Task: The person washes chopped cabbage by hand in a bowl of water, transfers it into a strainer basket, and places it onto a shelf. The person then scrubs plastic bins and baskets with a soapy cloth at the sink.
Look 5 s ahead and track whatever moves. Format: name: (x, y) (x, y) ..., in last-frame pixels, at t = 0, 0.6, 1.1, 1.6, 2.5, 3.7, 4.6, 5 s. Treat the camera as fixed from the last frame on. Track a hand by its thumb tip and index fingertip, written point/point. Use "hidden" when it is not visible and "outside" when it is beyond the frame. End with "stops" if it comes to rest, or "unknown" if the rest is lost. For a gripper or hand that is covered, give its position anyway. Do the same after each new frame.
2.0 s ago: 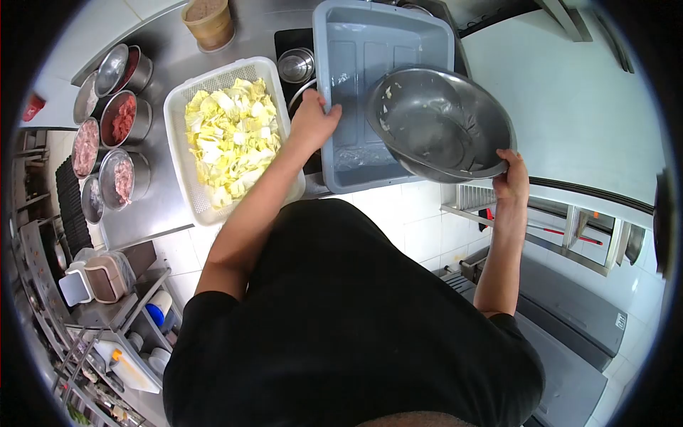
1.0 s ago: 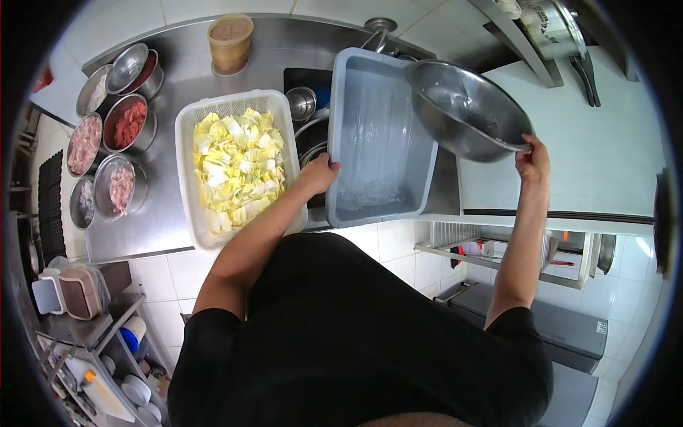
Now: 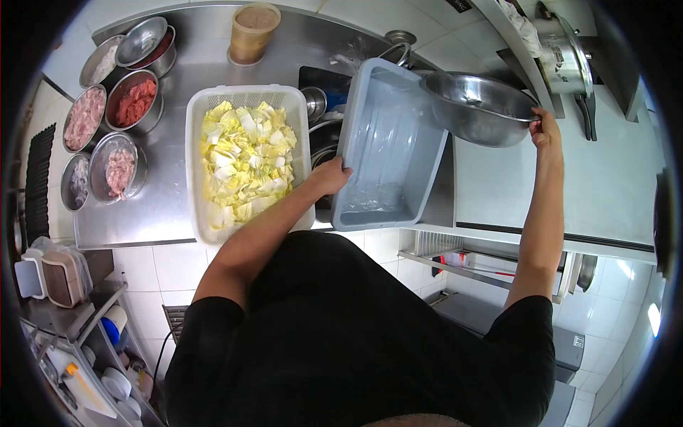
large stainless steel bowl: (479, 109) (444, 97) (425, 72) (407, 74) (483, 132) (516, 283) (596, 284) hidden
left hand: (350, 170)/(339, 165) (346, 68)/(344, 71) (334, 68)/(347, 71) (345, 79)/(345, 84) (450, 75)/(426, 79) (512, 270)/(530, 259) (401, 233)/(395, 220) (392, 231)/(379, 223)
right hand: (533, 105)/(536, 108) (515, 96)/(520, 102) (485, 67)/(498, 87) (454, 80)/(469, 95) (372, 184)/(375, 187) (495, 303)/(493, 296) (595, 312)/(598, 306) (489, 283)/(489, 280)

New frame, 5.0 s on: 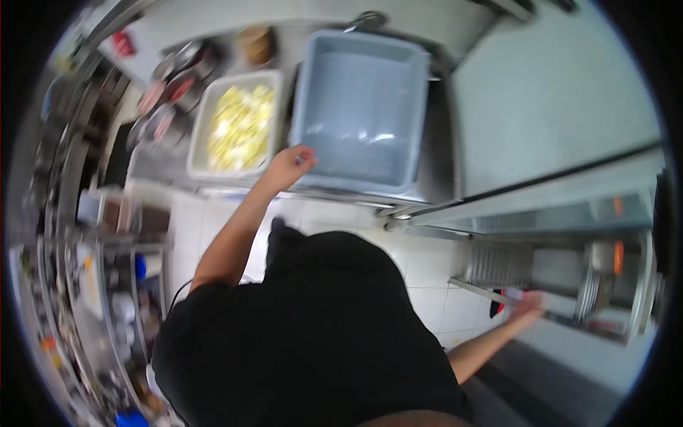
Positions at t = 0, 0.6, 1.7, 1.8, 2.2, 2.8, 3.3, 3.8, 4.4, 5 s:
blue-gray plastic bin: (361, 111) (361, 111) (361, 111) (361, 111) (361, 111) (361, 111) (361, 111) (361, 111) (361, 111) (346, 129)
white strainer basket of chopped cabbage: (237, 125) (237, 125) (225, 91) (227, 81) (241, 28) outside outside hidden hidden hidden
left hand: (314, 160)/(308, 156) (232, 164)/(235, 163) (185, 137)/(194, 134) (175, 118)/(187, 118) (144, 38)/(159, 44) (74, 48)/(105, 30) unknown
right hand: (524, 303)/(527, 301) (406, 252)/(406, 252) (299, 46)/(308, 44) (303, 33)/(313, 28) outside outside unknown

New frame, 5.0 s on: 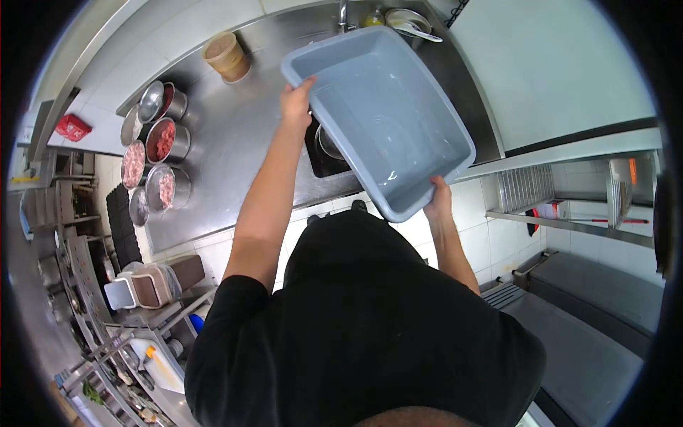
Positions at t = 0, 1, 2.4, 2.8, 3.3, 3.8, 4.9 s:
blue-gray plastic bin: (381, 117) (286, 73) (262, 163) (238, 149) (260, 119) (265, 124) (263, 138)
empty white perforated basket: hidden (392, 89) (392, 89) (392, 89) (387, 88) (389, 64) (408, 88)
left hand: (314, 76)/(306, 76) outside (243, 250)/(266, 240) (272, 214)/(296, 207) (319, 163)/(334, 169) (321, 154)/(296, 162) (255, 205)/(258, 216)
right hand: (433, 175)/(427, 168) (341, 114)/(333, 118) (300, 96)/(299, 84) (280, 97)/(278, 82) (406, 106)/(408, 95) (409, 78)/(407, 73) (402, 29)/(396, 26)

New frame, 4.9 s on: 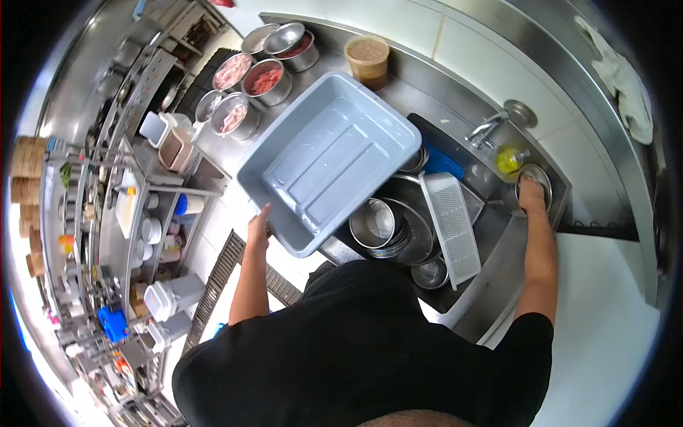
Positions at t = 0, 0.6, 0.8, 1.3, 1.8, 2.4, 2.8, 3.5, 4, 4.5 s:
blue-gray plastic bin: (327, 162) (309, 167) (311, 164) (353, 181) (325, 186) (309, 211) (311, 214) (387, 229) (452, 225) (458, 220)
white soapy cloth: hidden hidden hidden (524, 198) (423, 199) (323, 250) (406, 204) (466, 219) (422, 232) (444, 224)
left hand: (269, 207)/(267, 212) (236, 218)/(229, 197) (228, 224)/(220, 199) (251, 222)/(246, 199) (258, 250)/(244, 224) (263, 246)/(257, 230) (262, 249)/(257, 233) (317, 302)/(312, 290) (390, 269)/(389, 268) (398, 263)/(398, 261)
right hand: (524, 192)/(523, 182) (525, 201)/(527, 199) (523, 193)/(525, 192) (534, 198)/(542, 187) (432, 207)/(431, 194) (325, 257)/(328, 244) (404, 217)/(407, 210) (462, 232)/(467, 216) (430, 238)/(440, 223) (449, 233)/(458, 220)

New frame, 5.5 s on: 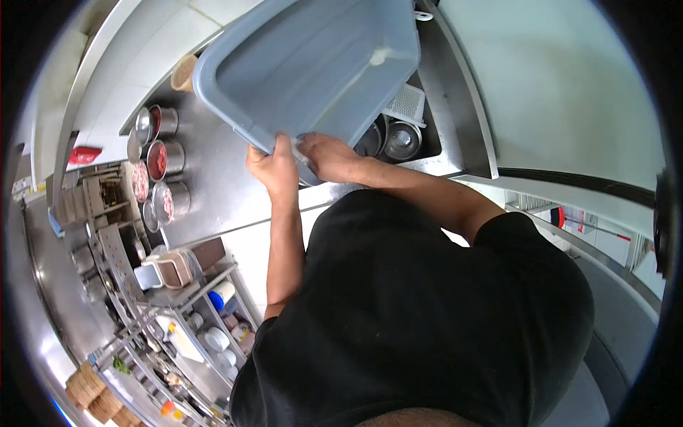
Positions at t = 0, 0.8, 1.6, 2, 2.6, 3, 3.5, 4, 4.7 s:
blue-gray plastic bin: (307, 75) (311, 70) (317, 88) (325, 98) (326, 103) (322, 108) (322, 97) (324, 102) (332, 105)
white soapy cloth: (300, 151) (392, 61) (407, 83) outside (220, 125) (274, 165) (266, 154) (383, 112) (359, 19)
left hand: (280, 133)/(279, 129) (264, 135)/(260, 129) (260, 148)/(254, 137) (263, 145)/(256, 135) (249, 145)/(255, 129) (233, 137)/(251, 132) (234, 126)/(249, 128) (226, 126)/(240, 124) (263, 143)/(257, 141)
right hand: (314, 161)/(303, 149) (407, 59)/(401, 57) (418, 80)/(412, 76) outside (245, 127)/(218, 130) (283, 174)/(271, 153) (274, 169)/(271, 148) (394, 119)/(385, 107) (354, 27)/(365, 18)

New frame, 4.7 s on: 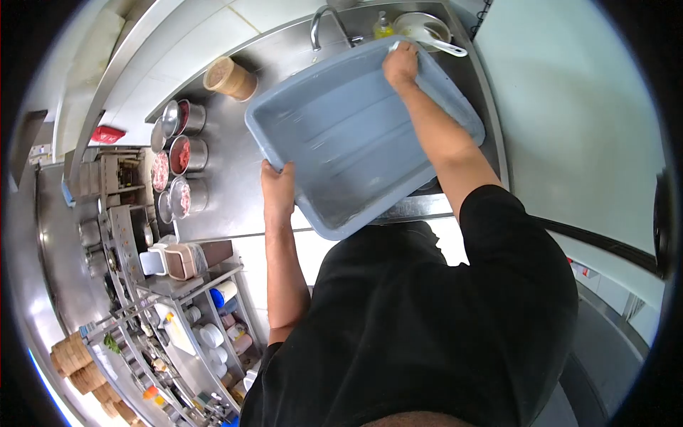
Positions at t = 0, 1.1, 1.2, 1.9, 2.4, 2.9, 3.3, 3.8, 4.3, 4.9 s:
white soapy cloth: (396, 47) (309, 87) (274, 103) (271, 114) (326, 213) (426, 123) (383, 72) (289, 139) (356, 107) (334, 156)
right hand: (390, 54)/(401, 47) (304, 91)/(313, 88) (276, 91)/(273, 90) (267, 116)/(266, 116) (332, 222)/(340, 219) (441, 136)/(440, 133) (386, 80)/(390, 68) (293, 149)/(287, 136) (354, 108)/(352, 93) (345, 161)/(336, 148)

